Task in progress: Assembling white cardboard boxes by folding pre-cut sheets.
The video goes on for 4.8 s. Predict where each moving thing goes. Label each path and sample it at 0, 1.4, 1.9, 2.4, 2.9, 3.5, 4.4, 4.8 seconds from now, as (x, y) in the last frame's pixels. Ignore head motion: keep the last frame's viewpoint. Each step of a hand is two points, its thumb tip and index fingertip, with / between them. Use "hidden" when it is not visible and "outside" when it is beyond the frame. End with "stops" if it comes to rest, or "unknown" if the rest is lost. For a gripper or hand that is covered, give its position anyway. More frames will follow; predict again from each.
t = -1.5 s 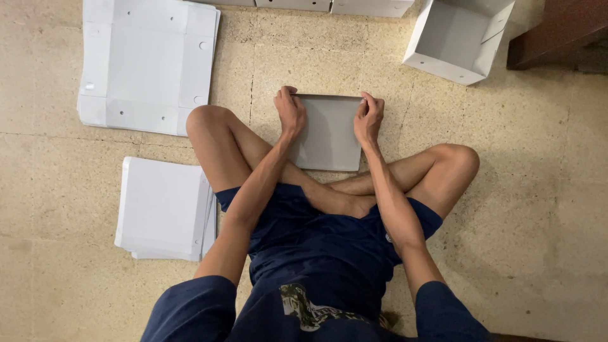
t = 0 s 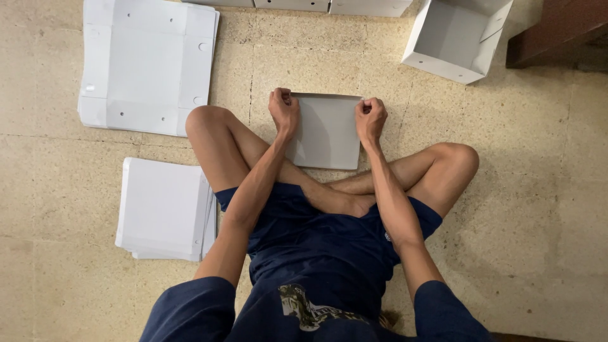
left hand: (291, 100)/(289, 93) (361, 101)/(360, 99) (358, 102)/(360, 100) (358, 103)/(360, 100) (359, 103)/(361, 101) (361, 104)/(362, 101) stops

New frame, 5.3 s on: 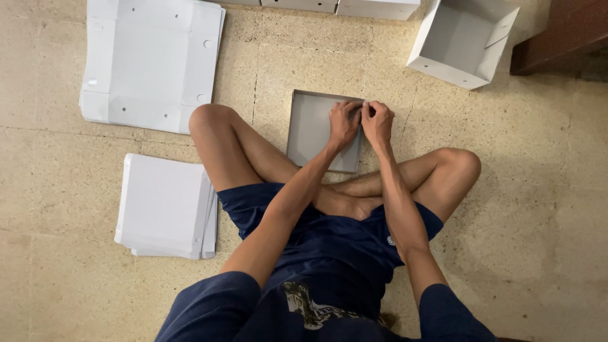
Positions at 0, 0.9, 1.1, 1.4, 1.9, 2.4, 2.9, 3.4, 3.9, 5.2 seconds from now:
shallow cardboard box lid: (326, 131) (327, 133) (327, 133) (327, 133) (327, 133) (326, 134) (326, 134) (325, 128) (320, 114) (328, 116)
left hand: (361, 110)/(363, 106) (354, 113)/(360, 109) (354, 114)/(361, 109) (353, 114)/(361, 110) (353, 115)/(361, 111) (353, 114)/(360, 111) (352, 116)/(359, 112) (354, 131)/(344, 120) (346, 131)/(346, 124) (331, 157)/(337, 152)
right hand: (368, 102)/(366, 109) (364, 106)/(366, 110) (364, 106)/(366, 111) (364, 106)/(366, 110) (365, 105)/(367, 110) (363, 105)/(365, 110) (364, 107)/(365, 111) (365, 106)/(369, 100) (364, 132)/(368, 134) (369, 140)/(371, 136)

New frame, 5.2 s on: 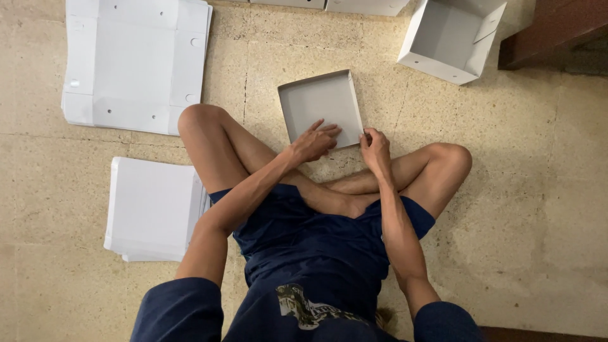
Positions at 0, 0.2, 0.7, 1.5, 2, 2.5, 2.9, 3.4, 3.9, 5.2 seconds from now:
shallow cardboard box lid: (320, 112) (321, 110) (318, 110) (317, 104) (318, 103) (318, 103) (317, 102) (319, 102) (318, 103) (315, 93)
left hand: (324, 154)/(330, 149) (327, 150)/(330, 140) (282, 137)/(272, 139) (282, 130)/(273, 131) (282, 130)/(274, 132) (282, 130)/(275, 132) (279, 130)/(274, 134) (337, 146)/(337, 134) (348, 146)/(345, 140) (344, 135)/(346, 132)
right hand: (361, 135)/(363, 131) (358, 135)/(360, 134) (349, 143)/(351, 147) (347, 139)/(350, 145) (347, 138)/(350, 144) (347, 138)/(350, 144) (348, 137)/(350, 143) (349, 135)/(350, 142) (350, 134)/(351, 141) (352, 129)/(349, 136)

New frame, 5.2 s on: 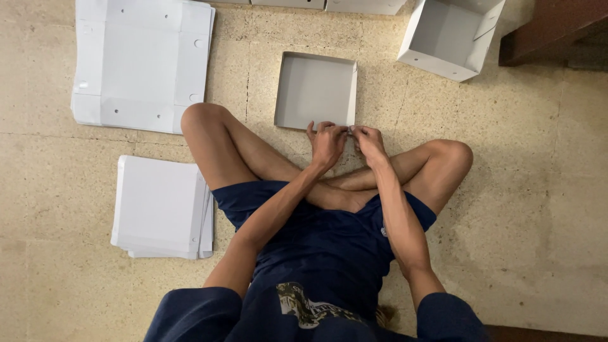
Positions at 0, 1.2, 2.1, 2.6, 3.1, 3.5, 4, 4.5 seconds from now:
shallow cardboard box lid: (315, 92) (313, 94) (316, 96) (317, 96) (320, 97) (319, 106) stops
left hand: (344, 133)/(346, 130) (343, 133)/(345, 130) (343, 136)/(347, 132) (342, 139)/(344, 135) (300, 118)/(292, 106) (281, 131)/(276, 136) stops
right hand: (352, 127)/(349, 134) (347, 127)/(345, 131) (351, 131)/(348, 136) (349, 133)/(349, 136) (349, 134)/(351, 141) (350, 139)/(355, 150) stops

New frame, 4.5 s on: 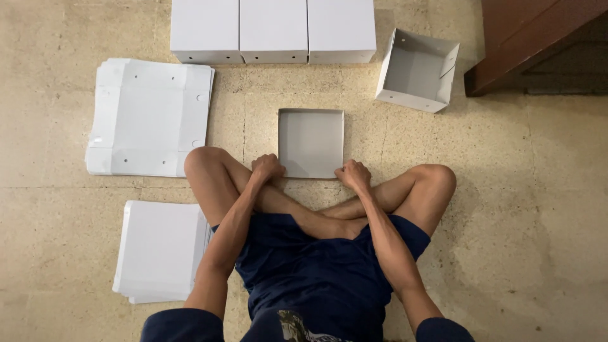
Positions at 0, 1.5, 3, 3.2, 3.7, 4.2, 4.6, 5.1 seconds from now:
shallow cardboard box lid: (311, 143) (313, 143) (313, 142) (313, 142) (314, 141) (316, 129) stops
left hand: (281, 168)/(275, 170) (285, 170)/(277, 173) (284, 169)/(276, 171) (285, 170)/(277, 171) (284, 170)/(276, 172) (282, 155)/(281, 164) (279, 141)/(276, 149) (279, 140)/(277, 143)
right hand: (338, 173)/(345, 180) (344, 171)/(349, 180) (342, 170)/(348, 179) (343, 170)/(348, 180) (345, 168)/(348, 179) (346, 154)/(349, 170) (341, 151)/(345, 167) (343, 151)/(345, 167)

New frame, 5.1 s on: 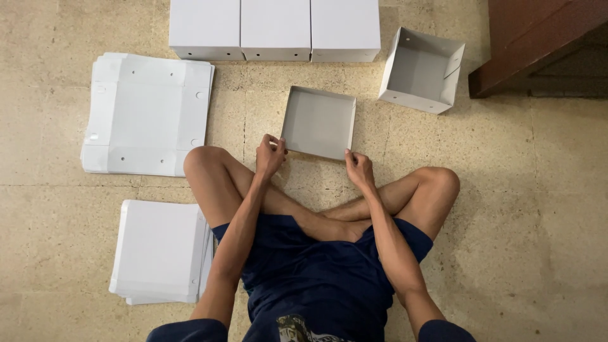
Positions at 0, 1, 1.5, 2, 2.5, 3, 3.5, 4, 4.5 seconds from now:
shallow cardboard box lid: (319, 123) (331, 130) (332, 131) (332, 131) (331, 131) (324, 131) (319, 126) (320, 126) (318, 131)
left hand: (282, 139)/(280, 142) (292, 154)/(291, 152) (288, 155)/(285, 154) (291, 157)/(287, 156) (291, 156)/(288, 155) (290, 154)/(287, 154) (288, 160)/(285, 154) (288, 158)/(287, 154) (289, 162)/(284, 170)
right hand: (347, 151)/(349, 167) (357, 161)/(358, 175) (358, 164)/(357, 176) (357, 163)/(356, 174) (356, 161)/(360, 159) (349, 159)/(356, 157) (344, 160)/(350, 150) (345, 158)/(351, 149) (350, 156)/(353, 160)

